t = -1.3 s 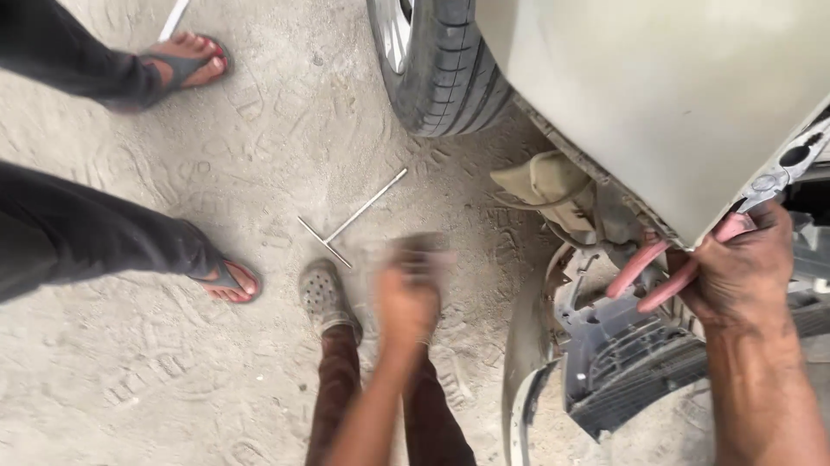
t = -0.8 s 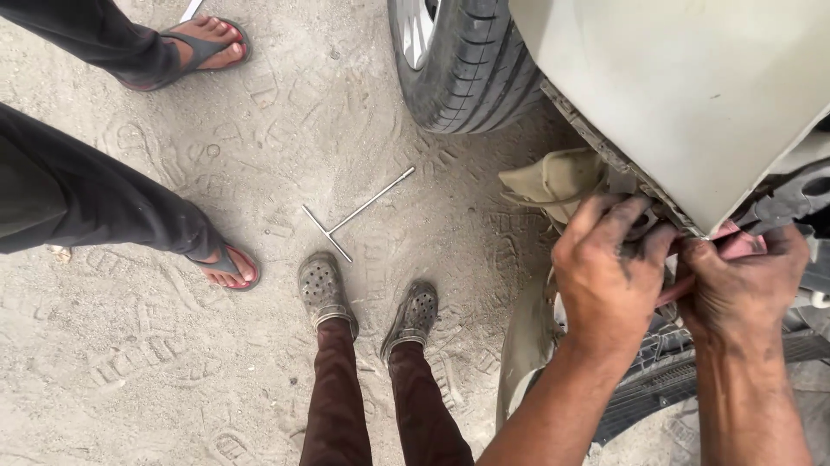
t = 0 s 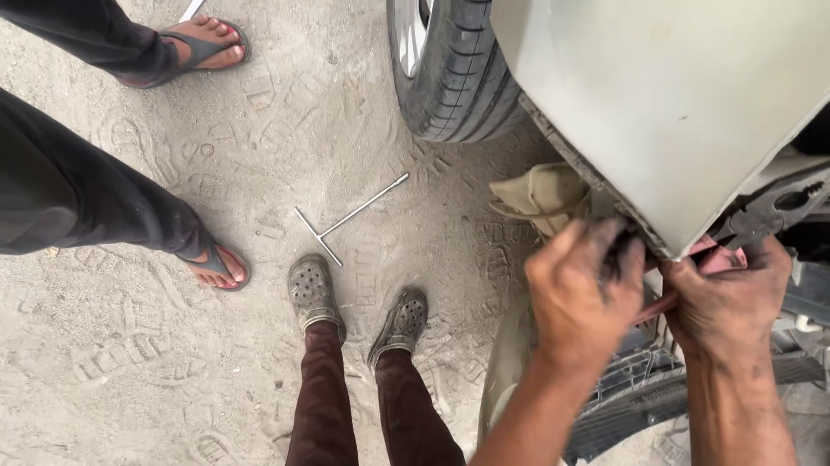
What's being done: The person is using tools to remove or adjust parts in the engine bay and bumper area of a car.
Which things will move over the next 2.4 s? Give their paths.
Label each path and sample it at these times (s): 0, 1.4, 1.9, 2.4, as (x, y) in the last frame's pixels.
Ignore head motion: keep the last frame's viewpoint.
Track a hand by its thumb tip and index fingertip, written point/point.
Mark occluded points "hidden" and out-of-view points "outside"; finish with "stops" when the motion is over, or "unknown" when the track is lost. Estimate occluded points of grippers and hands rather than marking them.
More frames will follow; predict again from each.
pliers with red handles: (724, 249) (713, 274) (717, 291) (632, 316)
small bolt with washer and nut: hidden (536, 223) (562, 260) (554, 300)
left hand: (636, 236)/(626, 223) (542, 223)/(540, 215) (552, 269)/(555, 247) (545, 307)/(543, 287)
right hand: (668, 238)/(686, 219) (669, 265)/(697, 242) (677, 274)/(698, 265) (580, 303)/(604, 292)

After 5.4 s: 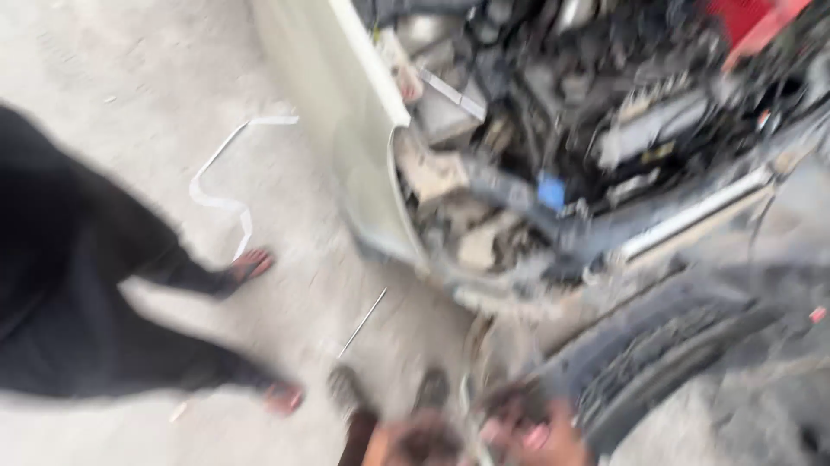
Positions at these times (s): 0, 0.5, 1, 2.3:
pliers with red handles: (529, 430) outside outside outside
right hand: (504, 416)/(515, 390) outside outside outside

